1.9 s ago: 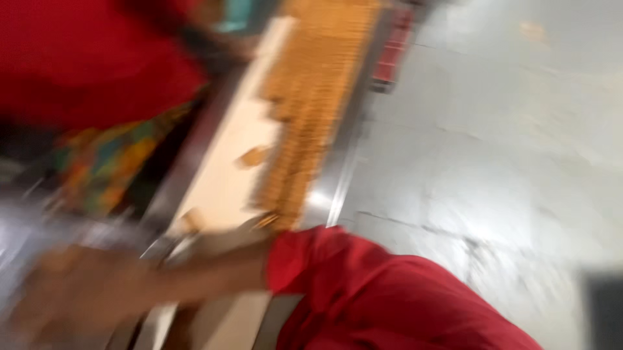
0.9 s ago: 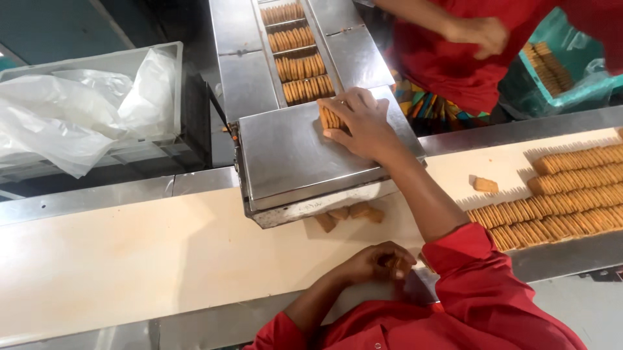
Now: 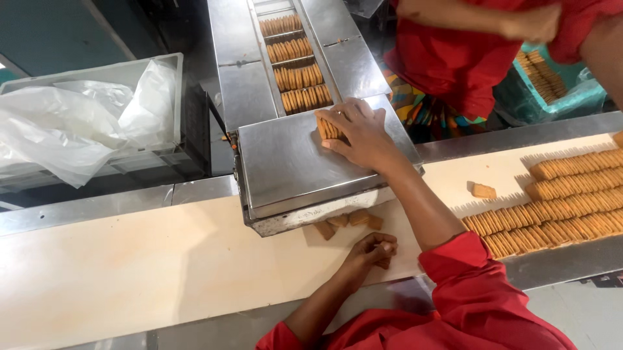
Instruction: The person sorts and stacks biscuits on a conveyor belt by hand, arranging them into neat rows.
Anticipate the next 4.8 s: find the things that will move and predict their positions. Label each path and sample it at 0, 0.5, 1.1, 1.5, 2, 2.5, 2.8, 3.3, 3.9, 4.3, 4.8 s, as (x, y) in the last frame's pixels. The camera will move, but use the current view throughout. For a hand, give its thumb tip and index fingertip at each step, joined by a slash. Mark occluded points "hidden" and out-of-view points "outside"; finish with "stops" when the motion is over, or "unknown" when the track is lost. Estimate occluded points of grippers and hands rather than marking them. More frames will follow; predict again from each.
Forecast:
small handful of biscuits: (383, 256) (382, 256) (385, 255) (380, 264) (376, 271) (373, 266) (376, 269) (383, 275) (388, 283) (368, 308) (368, 308)
bunch of loose biscuits: (346, 223) (346, 223) (346, 223) (346, 223) (346, 223) (346, 223) (346, 223) (346, 223) (346, 223) (346, 223) (285, 244)
left hand: (388, 245)/(393, 242) (388, 245)/(393, 241) (382, 255)/(397, 241) (379, 249)/(389, 248) (379, 245)/(385, 255) (372, 242)/(380, 250) (378, 239)/(383, 250) (389, 249)/(393, 252) (391, 253)/(397, 255) (285, 269)/(286, 265) (281, 245)/(262, 234)

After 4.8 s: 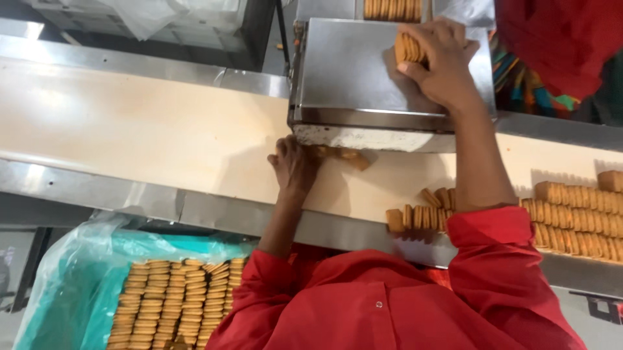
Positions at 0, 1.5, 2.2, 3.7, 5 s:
short stack of biscuits: (412, 48) (417, 46) (414, 52) (414, 50) (402, 9)
bunch of loose biscuits: (329, 154) (320, 170) (316, 170) (294, 171) (329, 80)
left hand: (318, 161)/(303, 144) (321, 195)/(326, 163) (329, 173)/(318, 156) (315, 170)/(306, 156) (328, 141)/(326, 96)
right hand: (399, 74)/(404, 35) (403, 74)/(408, 31) (402, 75)/(406, 34) (400, 75)/(404, 33) (390, 31)/outside

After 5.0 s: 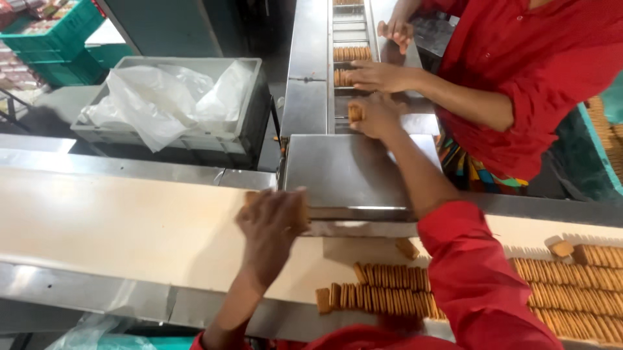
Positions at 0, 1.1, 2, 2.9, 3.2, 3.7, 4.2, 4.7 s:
short stack of biscuits: (358, 113) (350, 54) hidden hidden hidden hidden hidden hidden
row of upright biscuits: hidden hidden hidden (342, 305) (342, 305) (340, 293) (333, 233) (315, 152)
left hand: (304, 229)/(296, 194) (342, 112)/(349, 84) (308, 227)/(304, 216) (256, 280)/(258, 263) (269, 296)/(273, 296) (330, 308)/(321, 278) (327, 252)/(324, 225) (344, 172)/(338, 141)
right hand: (352, 129)/(351, 105) (353, 80)/(339, 70) (304, 145)/(294, 136) (370, 167)/(371, 158) (365, 258)/(355, 239) (372, 311)/(359, 279) (364, 246)/(352, 219) (363, 132)/(357, 107)

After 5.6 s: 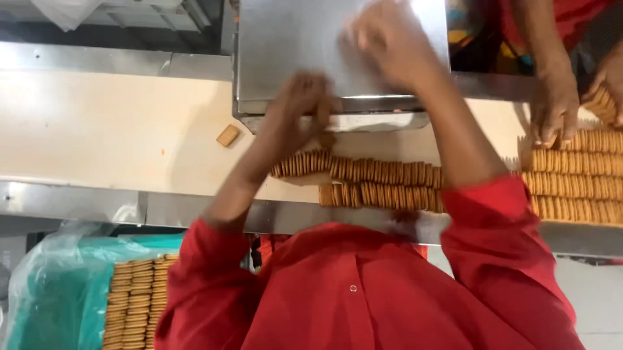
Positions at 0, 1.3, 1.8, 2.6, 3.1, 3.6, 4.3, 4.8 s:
row of upright biscuits: (375, 196) (364, 176) (345, 177) outside outside hidden hidden hidden
single rectangular biscuit: hidden hidden hidden (316, 35) (316, 35) (299, 61) hidden hidden
row of upright biscuits: (304, 163) (304, 163) (304, 163) (304, 163) (304, 163) (304, 163) (264, 164) (232, 168)
left hand: (332, 129)/(333, 100) (333, 202)/(331, 166) (324, 183)/(328, 156) (313, 39)/outside outside (225, 123)/(219, 104) (249, 174)/(243, 147) (249, 175)/(230, 150)
right hand: (365, 48)/(354, 42) (400, 190)/(381, 170) (365, 184)/(358, 155) (347, 4)/outside outside (291, 81)/(272, 31) (307, 175)/(291, 145) (265, 170)/(239, 145)

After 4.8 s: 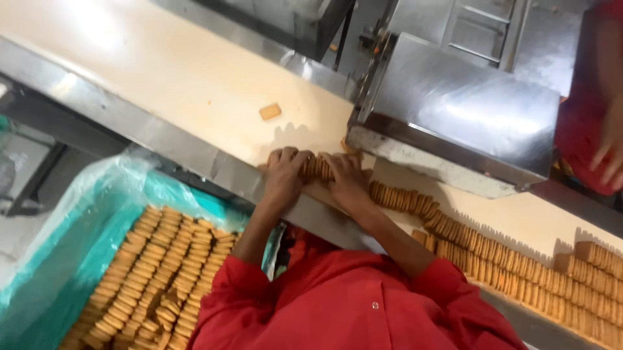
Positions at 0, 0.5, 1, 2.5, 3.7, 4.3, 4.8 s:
row of upright biscuits: (315, 167) (447, 100) (483, 24) hidden hidden hidden hidden
small clump of biscuits: hidden hidden hidden (280, 161) (275, 135) stops
row of upright biscuits: hidden hidden hidden hidden (378, 188) (368, 184) (353, 177)
left hand: (315, 180)/(313, 152) (436, 120)/(457, 88) (460, 53)/(480, 36) (290, 170)/(288, 145) (358, 197)/(359, 164) (358, 190)/(364, 167) (348, 195)/(352, 167)
right hand: (328, 183)/(321, 152) (452, 124)/(466, 89) (517, 19)/(511, 2) (333, 161)/(322, 154) (399, 210)/(402, 181) (379, 209)/(386, 168) (364, 199)/(363, 165)

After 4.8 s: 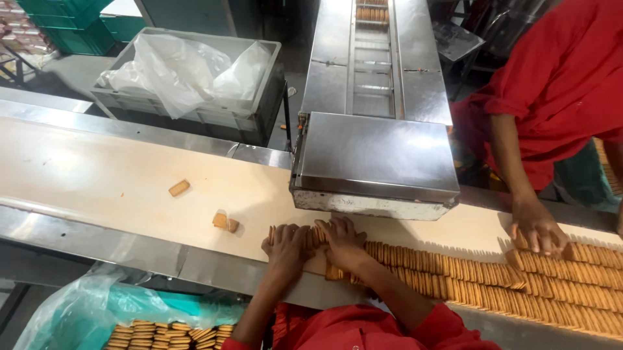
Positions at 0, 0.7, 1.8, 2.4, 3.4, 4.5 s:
row of upright biscuits: (311, 236) (332, 189) (369, 81) hidden hidden hidden
row of upright biscuits: hidden (346, 266) (346, 266) (346, 266) (350, 255) (354, 122)
left hand: (311, 255)/(307, 227) (336, 205)/(333, 180) (372, 114)/(374, 94) (314, 271)/(290, 237) (342, 266)/(338, 237) (374, 148)/(374, 118)
right hand: (328, 254)/(319, 223) (349, 210)/(344, 174) (398, 76)/(390, 69) (374, 257)/(367, 233) (377, 265)/(364, 241) (361, 107)/(356, 85)

